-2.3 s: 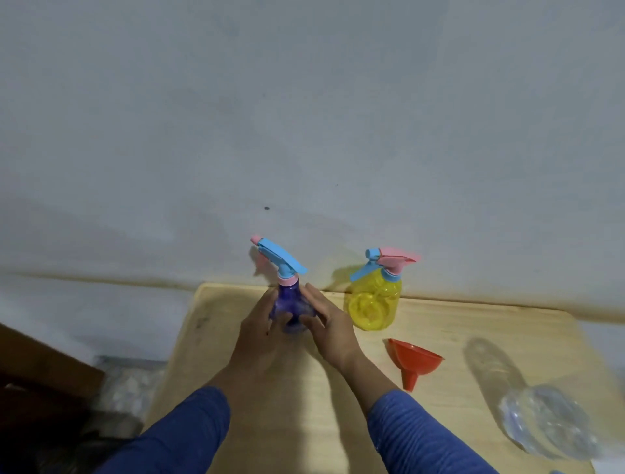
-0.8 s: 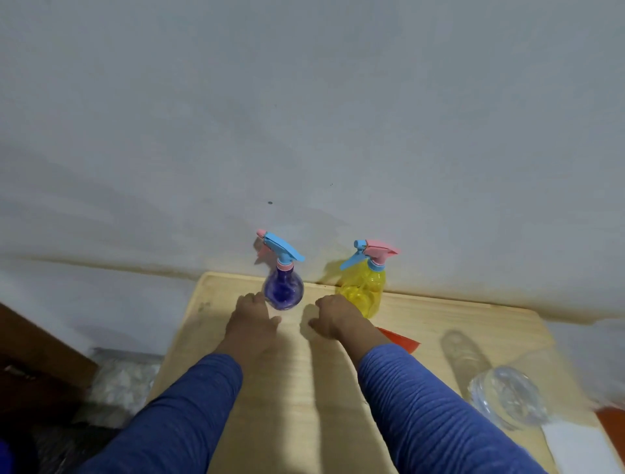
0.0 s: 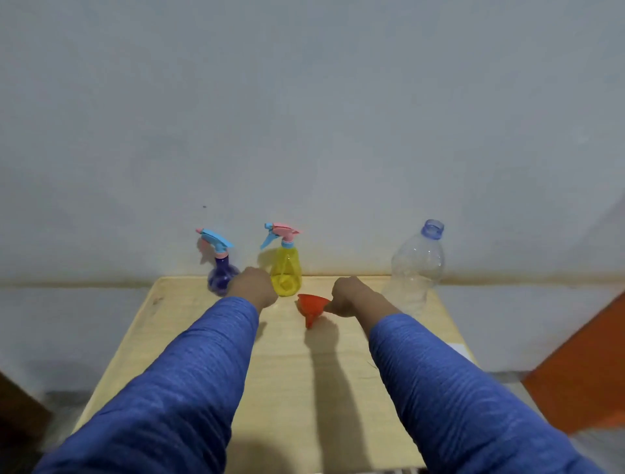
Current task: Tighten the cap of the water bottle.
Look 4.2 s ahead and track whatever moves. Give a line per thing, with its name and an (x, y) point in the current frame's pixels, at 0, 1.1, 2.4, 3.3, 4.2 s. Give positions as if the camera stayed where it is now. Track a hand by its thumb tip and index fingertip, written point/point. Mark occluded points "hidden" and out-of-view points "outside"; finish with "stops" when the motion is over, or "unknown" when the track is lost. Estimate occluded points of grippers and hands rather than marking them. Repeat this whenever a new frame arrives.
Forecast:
clear plastic water bottle: (417, 267) (413, 281) stops
blue bottle cap: hidden (413, 362) (430, 223) stops
left hand: (268, 290)/(258, 289) (436, 283)/(388, 244) (438, 279)/(398, 239) (439, 282)/(400, 239) (432, 285)/(394, 239)
right hand: (326, 304)/(341, 304) (402, 373)/(407, 348) (430, 227)/(426, 208) (426, 227)/(419, 214) (412, 245)/(426, 210)

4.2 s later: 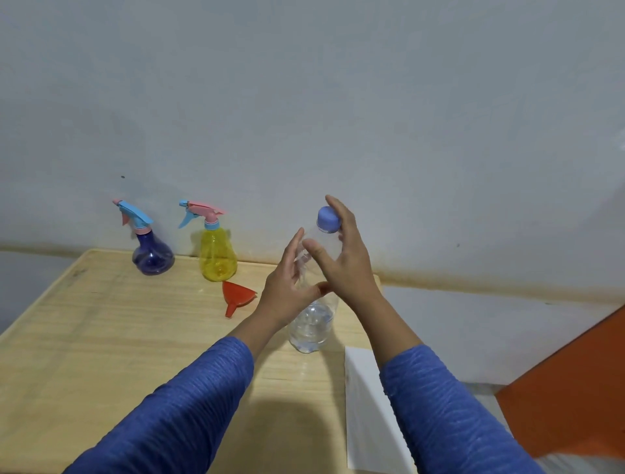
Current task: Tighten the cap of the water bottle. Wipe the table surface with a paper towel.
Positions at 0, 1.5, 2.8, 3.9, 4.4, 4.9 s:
clear plastic water bottle: (318, 279) (318, 231) (318, 219) stops
blue bottle cap: (329, 218) (331, 176) (328, 166) stops
red plastic funnel: (236, 296) (261, 268) (273, 270) stops
white paper towel: (373, 410) (373, 410) (373, 410) (373, 410) (379, 398) (378, 387)
left hand: (336, 287)/(304, 229) (276, 278)/(254, 256) (279, 276)/(253, 262) (354, 362)/(361, 353) (354, 433)/(361, 427) (356, 373)/(355, 379)
right hand: (306, 237)/(324, 196) (295, 257)/(348, 220) (309, 275)/(344, 248) (394, 399)/(402, 405) (354, 461)/(366, 449) (401, 422)/(399, 418)

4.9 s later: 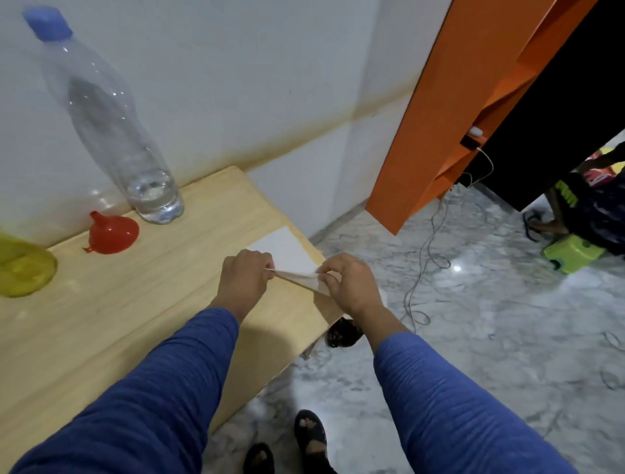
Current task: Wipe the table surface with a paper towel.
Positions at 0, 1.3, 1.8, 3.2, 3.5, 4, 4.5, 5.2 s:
white paper towel: (293, 262) (188, 274) (130, 293) (85, 358) (178, 307) (256, 293) (141, 382) (75, 467)
left hand: (269, 265)/(272, 271) (161, 273)/(134, 257) (75, 303)/(49, 284) (3, 417)/outside (142, 342)/(120, 318) (240, 332)/(235, 319) outside/(79, 462) outside
right hand: (324, 274)/(320, 272) (175, 270)/(175, 243) (79, 303)/(87, 273) (12, 415)/(8, 376) (151, 340)/(145, 308) (245, 323)/(244, 293) outside/(86, 424) outside

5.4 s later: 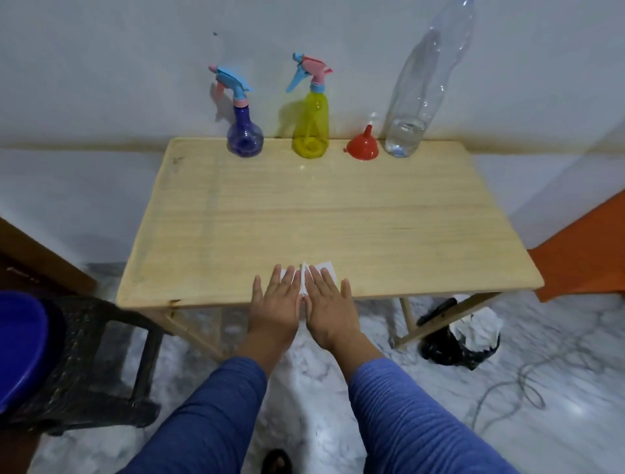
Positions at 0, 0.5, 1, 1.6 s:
white paper towel: (305, 279) (518, 292) outside (559, 292)
left hand: (302, 288)/(295, 276) (516, 280)/(506, 286) outside/(615, 279) (548, 289)/(545, 293)
right hand: (305, 293)/(306, 267) (529, 299)/(521, 296) outside (579, 303)/(573, 305)

